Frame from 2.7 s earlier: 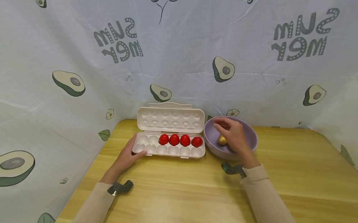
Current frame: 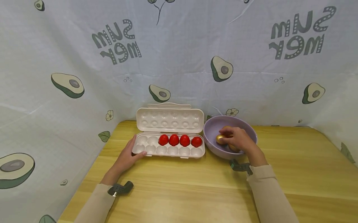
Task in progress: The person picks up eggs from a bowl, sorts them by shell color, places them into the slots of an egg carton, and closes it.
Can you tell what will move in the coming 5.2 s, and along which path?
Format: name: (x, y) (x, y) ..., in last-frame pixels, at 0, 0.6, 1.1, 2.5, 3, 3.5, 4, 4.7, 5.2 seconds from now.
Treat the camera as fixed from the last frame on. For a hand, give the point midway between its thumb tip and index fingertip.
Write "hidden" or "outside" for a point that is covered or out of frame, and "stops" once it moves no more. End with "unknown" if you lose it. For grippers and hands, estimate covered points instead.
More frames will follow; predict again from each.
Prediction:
golden egg: (221, 140) (220, 141) (220, 142) (221, 136) (221, 134) (220, 131) (219, 130) (215, 131) (211, 131)
right hand: (227, 137) (226, 141) (225, 142) (226, 137) (227, 134) (226, 131) (225, 131) (222, 131) (218, 132)

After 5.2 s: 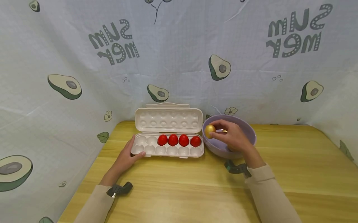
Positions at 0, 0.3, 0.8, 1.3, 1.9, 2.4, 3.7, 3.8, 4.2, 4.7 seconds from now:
golden egg: (210, 131) (207, 133) (203, 135) (200, 138) (199, 141) (198, 145) (196, 149) stops
right hand: (217, 131) (213, 132) (209, 135) (206, 138) (204, 142) (203, 145) (204, 145) (204, 145) (205, 139) (213, 133)

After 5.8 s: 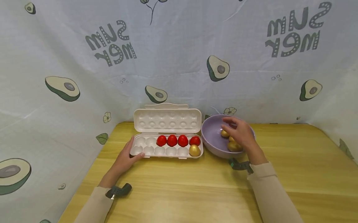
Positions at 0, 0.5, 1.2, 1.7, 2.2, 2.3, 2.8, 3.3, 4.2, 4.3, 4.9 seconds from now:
right hand: (229, 123) (231, 125) (230, 130) (228, 133) (226, 135) (225, 136) (225, 138) (226, 138) (226, 138) stops

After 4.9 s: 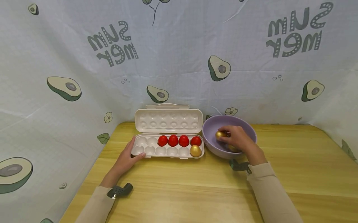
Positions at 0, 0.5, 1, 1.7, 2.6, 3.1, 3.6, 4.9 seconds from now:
golden egg: (221, 135) (220, 133) (219, 132) (216, 130) (210, 129) (205, 130) (199, 132) (191, 139)
right hand: (226, 136) (226, 133) (225, 132) (223, 129) (218, 127) (212, 128) (206, 130) (197, 138)

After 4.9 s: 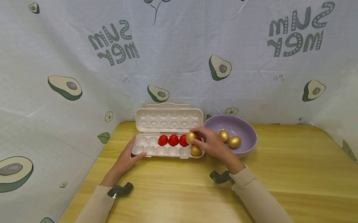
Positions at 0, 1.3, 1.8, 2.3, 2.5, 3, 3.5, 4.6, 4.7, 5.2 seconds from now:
golden egg: (191, 138) (187, 144) (186, 146) (184, 150) stops
right hand: (197, 138) (193, 144) (191, 146) (191, 147) (191, 147) (192, 147) (193, 144) (207, 133) (208, 133) (216, 130)

